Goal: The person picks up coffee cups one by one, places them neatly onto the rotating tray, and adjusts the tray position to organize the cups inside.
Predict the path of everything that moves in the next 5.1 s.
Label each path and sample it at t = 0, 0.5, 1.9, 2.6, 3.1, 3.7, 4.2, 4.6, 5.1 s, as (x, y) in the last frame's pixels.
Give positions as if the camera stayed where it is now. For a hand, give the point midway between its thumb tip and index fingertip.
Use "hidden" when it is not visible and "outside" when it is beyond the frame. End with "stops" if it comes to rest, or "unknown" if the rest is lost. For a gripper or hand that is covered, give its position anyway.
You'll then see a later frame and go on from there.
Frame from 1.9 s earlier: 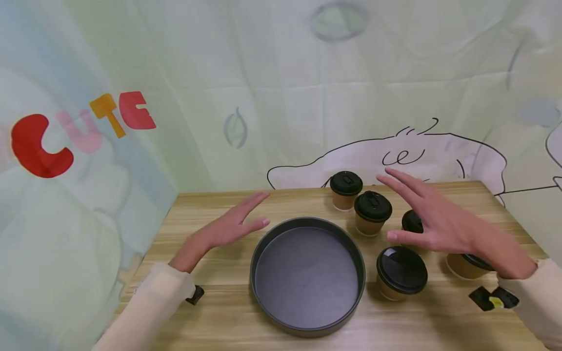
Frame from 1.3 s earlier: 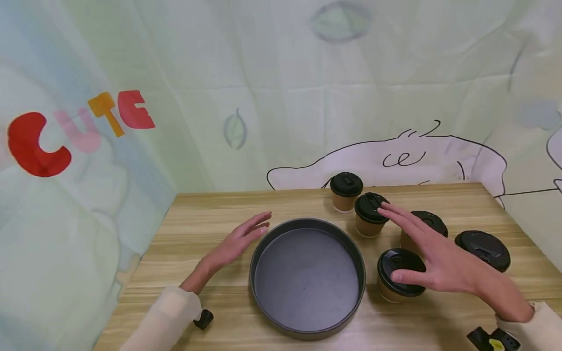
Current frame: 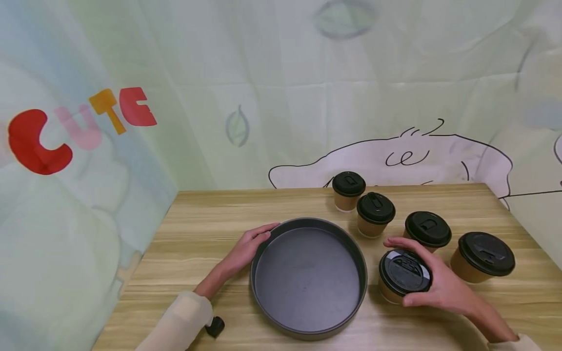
brown coffee cup with black lid: (403, 276) (402, 277) (375, 252) (309, 262) (284, 271) (270, 281) stops
right hand: (383, 267) (380, 269) (354, 247) (288, 260) (262, 270) (250, 283) (249, 281) (251, 278) (285, 236)

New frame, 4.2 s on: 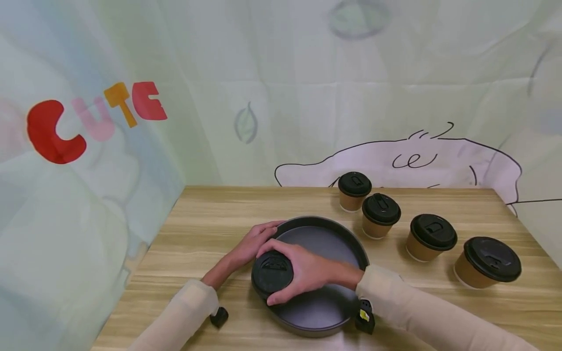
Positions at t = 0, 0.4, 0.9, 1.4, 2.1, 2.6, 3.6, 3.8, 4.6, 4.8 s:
brown coffee cup with black lid: (274, 278) (275, 277) (275, 277) (275, 277) (273, 272) (271, 265) (273, 251) stops
right hand: (254, 276) (255, 273) (290, 234) (314, 218) (324, 222) (333, 228) (345, 241) (346, 242) (355, 238) (371, 229)

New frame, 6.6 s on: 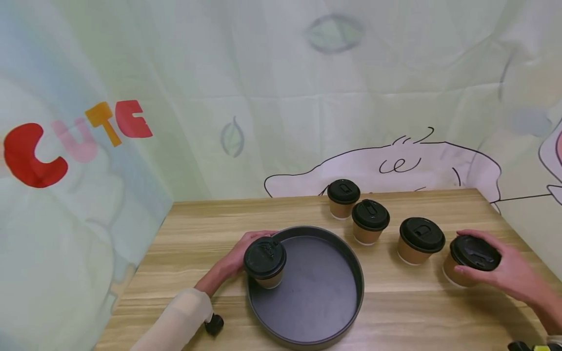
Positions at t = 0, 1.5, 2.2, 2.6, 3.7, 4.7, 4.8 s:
brown coffee cup with black lid: (472, 259) (453, 200) (359, 217) (315, 271) (278, 308) (278, 305) (279, 304)
right hand: (443, 248) (426, 194) (334, 216) (290, 270) (254, 310) stops

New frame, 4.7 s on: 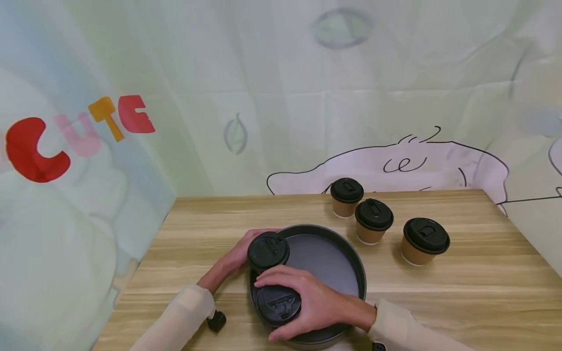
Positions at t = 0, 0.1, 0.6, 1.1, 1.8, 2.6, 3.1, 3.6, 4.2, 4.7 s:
brown coffee cup with black lid: (279, 304) (281, 303) (281, 303) (281, 303) (281, 303) (280, 301) (275, 298) (272, 294) stops
right hand: (254, 307) (255, 308) (261, 304) (274, 295) (323, 231) (327, 234) (331, 239) (336, 242) (342, 243) (371, 228)

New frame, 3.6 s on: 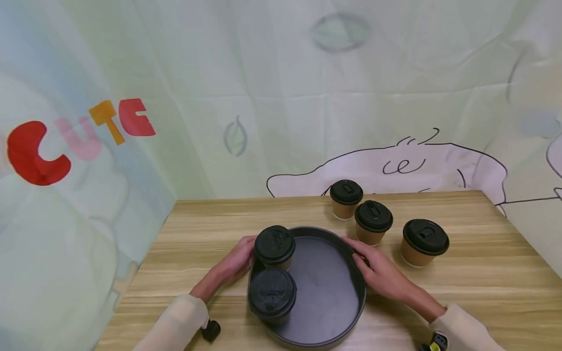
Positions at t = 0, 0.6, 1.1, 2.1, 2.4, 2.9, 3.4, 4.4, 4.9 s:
brown coffee cup with black lid: (424, 243) (424, 243) (424, 243) (424, 243) (424, 243) (423, 243) (423, 245) (389, 250) (350, 272)
right hand: (336, 244) (342, 245) (370, 230) (408, 224) (403, 226) (400, 230) (399, 231) (366, 240) (327, 264)

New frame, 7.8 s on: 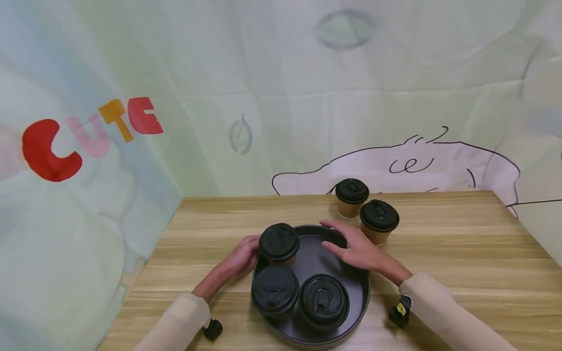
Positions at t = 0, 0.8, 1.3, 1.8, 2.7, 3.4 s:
brown coffee cup with black lid: (279, 247) (279, 247) (280, 246) (283, 244) (290, 240) (301, 237)
brown coffee cup with black lid: (276, 292) (276, 292) (274, 291) (273, 286) (270, 277) (270, 265)
brown coffee cup with black lid: (324, 302) (324, 302) (322, 303) (318, 304) (309, 305) (296, 303)
right hand: (311, 232) (313, 227) (315, 227) (320, 229) (330, 235) (340, 245)

